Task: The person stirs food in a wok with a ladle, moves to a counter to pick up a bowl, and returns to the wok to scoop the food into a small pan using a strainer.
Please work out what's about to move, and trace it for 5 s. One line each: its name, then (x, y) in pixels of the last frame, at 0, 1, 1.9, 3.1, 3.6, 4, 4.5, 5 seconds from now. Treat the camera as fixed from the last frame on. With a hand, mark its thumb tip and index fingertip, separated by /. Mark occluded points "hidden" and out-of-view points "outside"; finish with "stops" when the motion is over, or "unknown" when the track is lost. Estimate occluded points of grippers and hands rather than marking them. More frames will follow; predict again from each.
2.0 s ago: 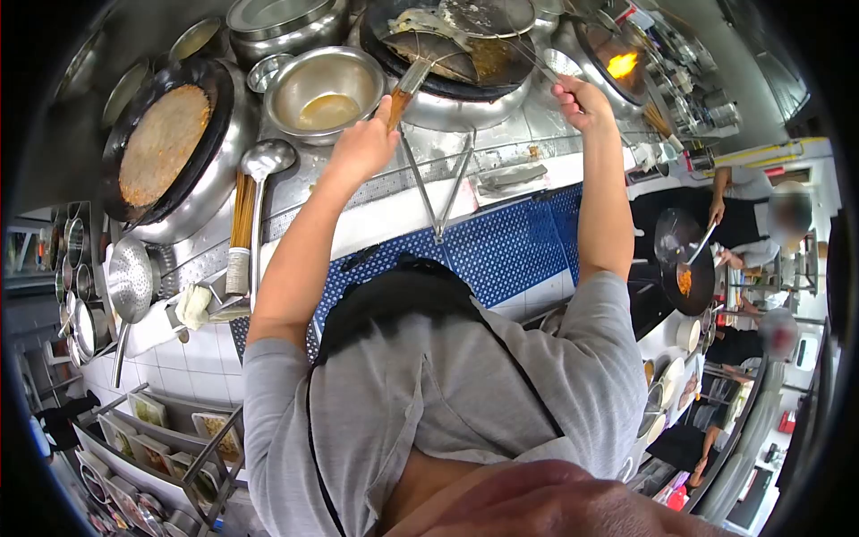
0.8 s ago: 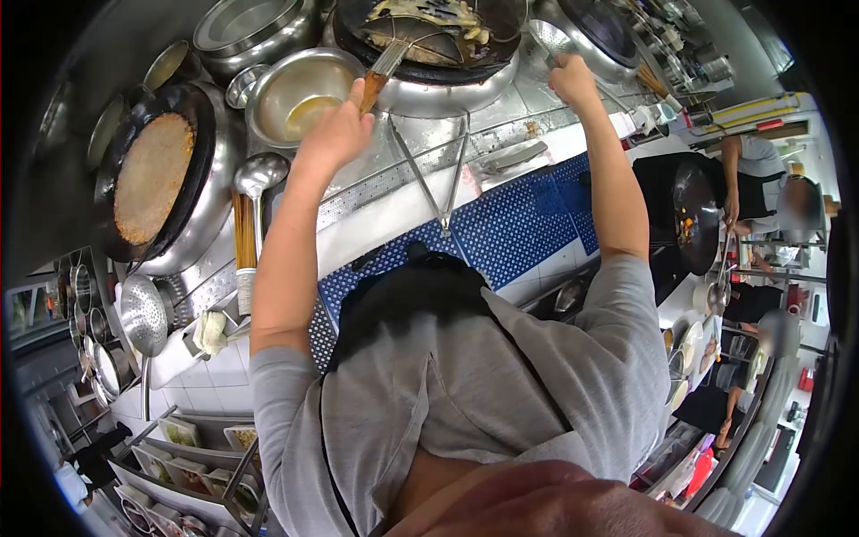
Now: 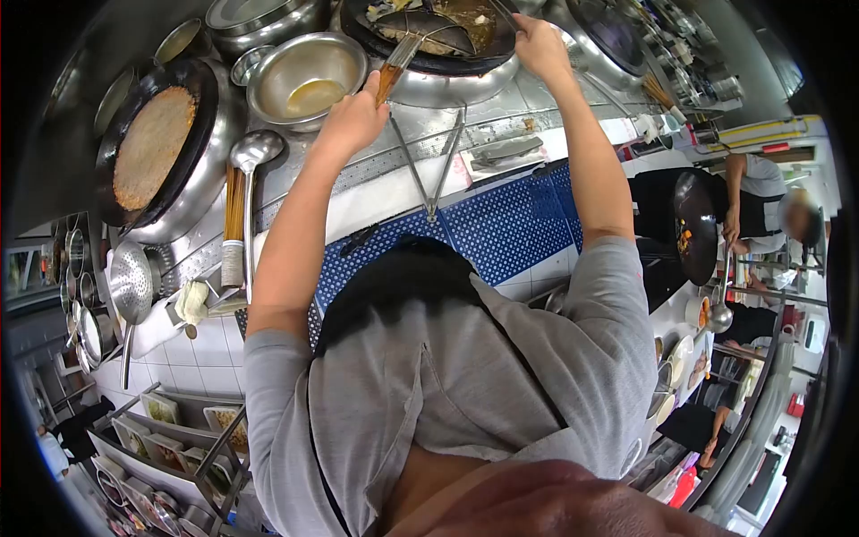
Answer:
wooden-handled mesh strainer: (415, 36) (391, 34) (407, 27) (382, 29) (365, 31) (383, 41) (401, 32) (395, 22)
all-metal fine mesh sieve: (494, 5) (469, 6) outside outside (482, 21) outside (499, 3) (487, 24)
left hand: (382, 106)/(370, 71) (355, 107)/(347, 75) (363, 111)/(352, 76) (349, 106)/(343, 75) (333, 101)/(334, 70) (358, 107)/(350, 73) (363, 108)/(354, 72) (340, 90)/(338, 55)
right hand: (521, 32)/(516, 13) (533, 55)/(524, 50) (533, 38)/(530, 27) outside (546, 71)/(542, 62) (520, 43)/(514, 36) (544, 47)/(537, 28) (551, 70)/(548, 67)

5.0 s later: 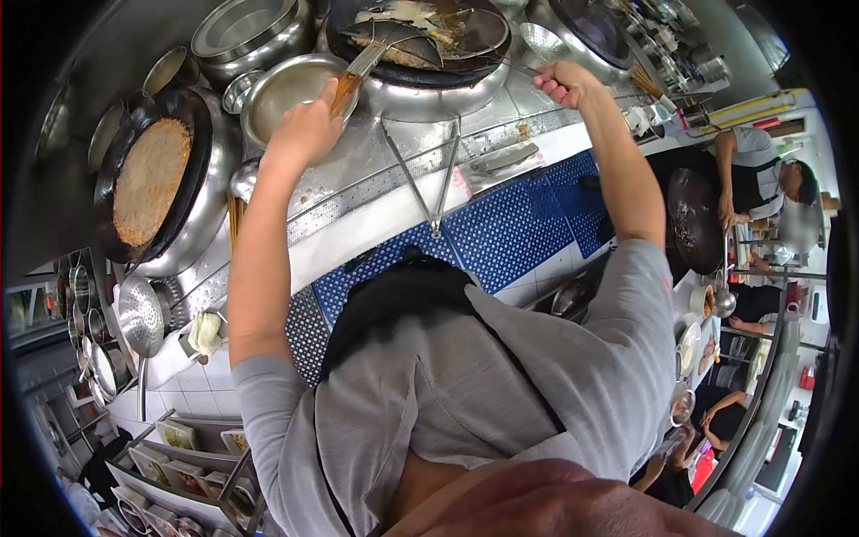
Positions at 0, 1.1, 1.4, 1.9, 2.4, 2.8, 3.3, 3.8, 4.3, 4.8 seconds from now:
wooden-handled mesh strainer: (385, 44) (397, 53) (396, 50) (391, 45) (393, 36) (371, 21) (377, 32) (403, 35) (394, 41) (375, 31)
all-metal fine mesh sieve: (475, 36) outside outside hidden hidden hidden hidden hidden hidden hidden
all-metal wire skimmer: hidden hidden hidden hidden (471, 37) (463, 44) (453, 44) (437, 45) (469, 49) (456, 43)
left hand: (337, 118)/(331, 81) (380, 144)/(363, 109) (381, 146)/(360, 107) (356, 134)/(344, 100) (296, 81)/(305, 49) (300, 75)/(296, 59) (392, 95)/(386, 101) (427, 71)/(425, 73) (385, 78)/(388, 82) (337, 94)/(356, 94)
right hand: (542, 78)/(539, 75) (519, 33)/(519, 32) outside outside (552, 98)/(544, 74) (549, 97)/(544, 78) (445, 125)/(448, 110) (417, 148)/(429, 124) (478, 112)/(482, 87) (490, 84)/(483, 84)

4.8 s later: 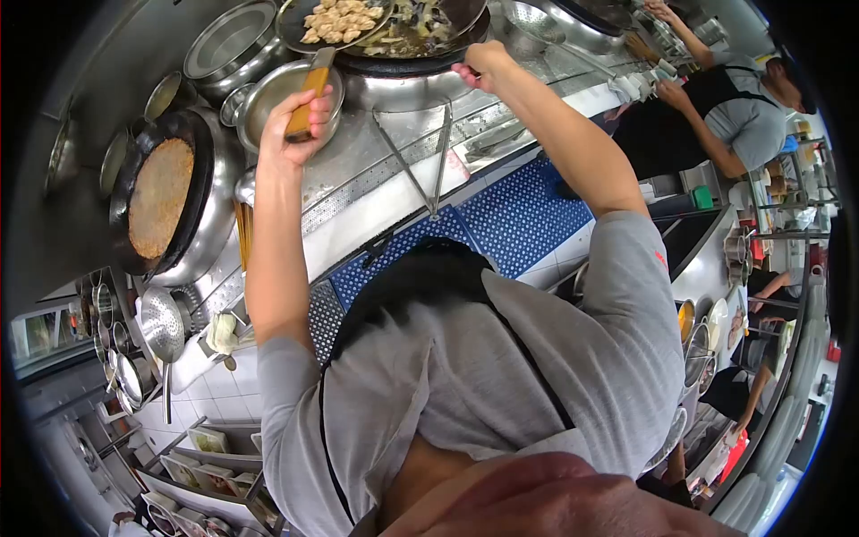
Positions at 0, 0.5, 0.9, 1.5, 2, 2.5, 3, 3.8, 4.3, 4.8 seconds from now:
wooden-handled mesh strainer: (334, 30) (316, 18) (309, 24) (335, 26) (411, 22) (471, 16) outside outside (344, 12) (321, 0)
all-metal wire skimmer: (424, 27) (414, 9) (415, 15) (453, 11) (495, 32) (532, 43) outside (541, 23) (489, 16) (397, 27)
left hand: (309, 92)/(328, 89) (287, 101)/(310, 92) (286, 112)/(308, 104) (293, 113)/(319, 105) (339, 96)/(368, 92) (384, 73)/(409, 73) (348, 68)/(374, 66) (365, 81)/(385, 76) (312, 71)/(341, 66) (286, 65)/(314, 59)
right hand: (465, 61)/(459, 62) (442, 60)/(438, 58) (444, 68)/(440, 67) (477, 76)/(475, 78) (482, 89)/(483, 92) (501, 105)/(503, 107) (556, 69)/(551, 68) (580, 79)/(582, 77) (536, 41)/(527, 36) (483, 56)/(480, 59)

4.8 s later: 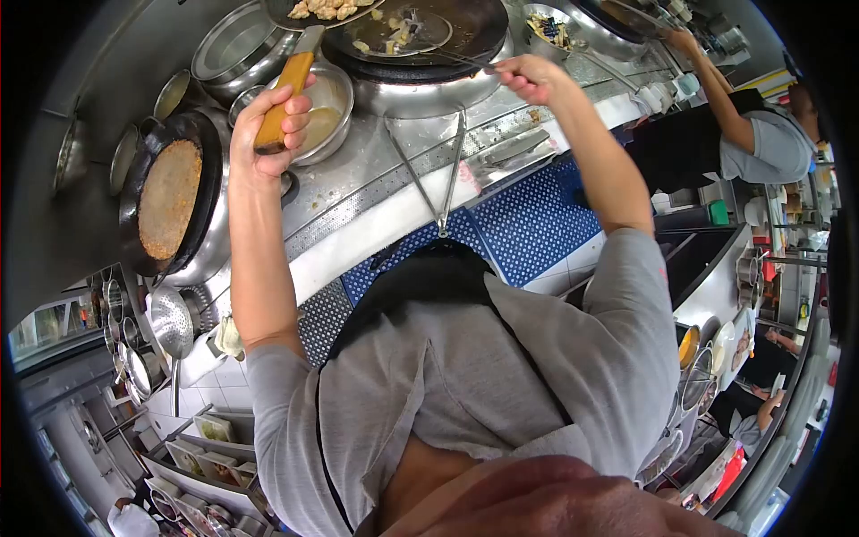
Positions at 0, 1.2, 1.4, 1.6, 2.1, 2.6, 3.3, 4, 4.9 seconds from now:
wooden-handled mesh strainer: (318, 13) (353, 23) (359, 22) (348, 35) (341, 41) (347, 41) (337, 31) (321, 49) (297, 42)
all-metal wire skimmer: (407, 35) (573, 13) (570, 24) (561, 19) outside (450, 5) (456, 24) (460, 18) outside
left hand: (283, 87)/(314, 78) (306, 135)/(332, 122) (316, 136)/(338, 122) (315, 139)/(335, 127) (317, 133)/(336, 125) (336, 119)/(339, 119) (349, 110)/(344, 105) (328, 120)/(326, 117) (302, 126)/(303, 122)
right hand: (498, 68)/(495, 71) (615, 77)/(614, 70) (605, 80)/(606, 79) (600, 75)/(602, 70) (561, 73)/(563, 60) (509, 93)/(510, 79) (516, 96)/(517, 79) (516, 79)/(514, 65) (524, 57)/(522, 49)

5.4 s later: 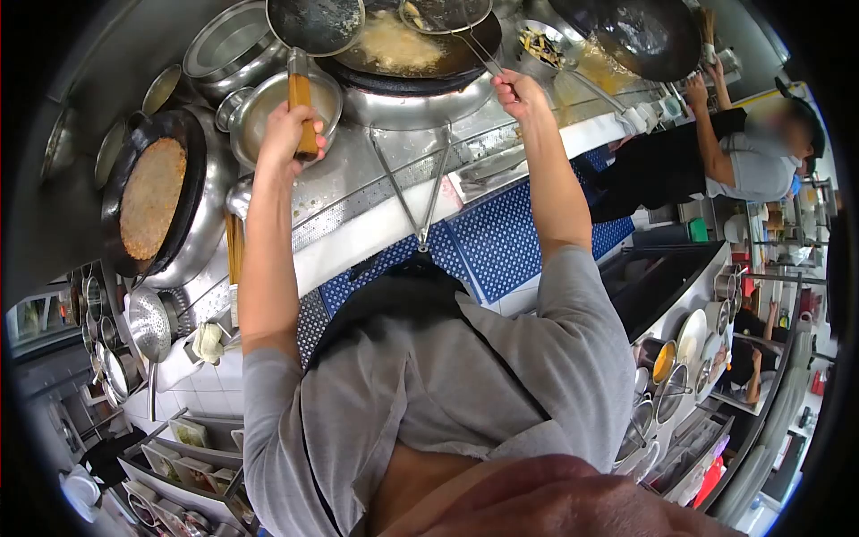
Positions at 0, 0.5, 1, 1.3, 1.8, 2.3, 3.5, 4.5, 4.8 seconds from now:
wooden-handled mesh strainer: (313, 27) (339, 24) (325, 38) (307, 37) (244, 65) outside outside (230, 105) (225, 118)
all-metal fine mesh sieve: hidden hidden hidden hidden outside outside outside (393, 35) (381, 41)
all-metal wire skimmer: (446, 13) (519, 22) (558, 6) outside hidden hidden hidden hidden hidden
left hand: (315, 111)/(313, 108) (314, 124)/(314, 122) (310, 137)/(310, 135) (298, 145)/(299, 143) (262, 187)/(267, 175) (261, 46)/(260, 45) outside (239, 226)/(236, 205) (236, 234)/(234, 212)
right hand: (499, 74)/(502, 73) (576, 87)/(573, 84) (585, 85)/(581, 77) (569, 66)/(572, 63) outside (470, 19)/(466, 10) (552, 123)/(550, 107) (488, 85)/(484, 77) (469, 89)/(462, 80)

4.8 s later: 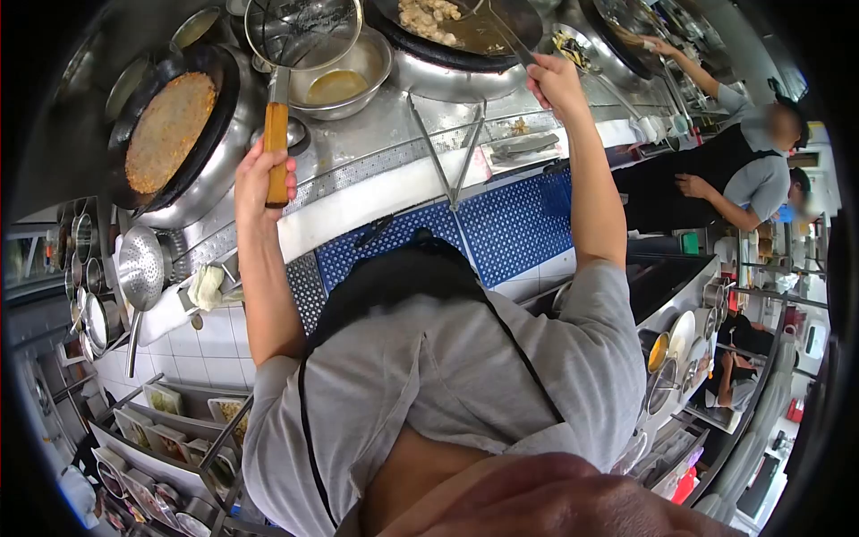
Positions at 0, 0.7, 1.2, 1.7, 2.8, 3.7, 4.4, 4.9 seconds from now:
wooden-handled mesh strainer: (301, 35) (268, 47) (291, 35) (302, 23) (264, 38) (311, 56) (487, 26) (478, 20)
all-metal fine mesh sieve: (458, 8) (507, 18) (489, 3) outside hidden (316, 63) stops
left hand: (283, 152)/(281, 133) (261, 166)/(262, 150) (279, 158)/(280, 143) (284, 146)/(287, 133) (271, 153)/(275, 140) (337, 146)/(347, 143) unknown
right hand: (529, 66)/(521, 58) (554, 61)/(550, 63) (523, 57)/(522, 55) (547, 66)/(546, 61) outside (344, 130)/(342, 133) (504, 95)/(508, 68) (495, 94)/(504, 66)

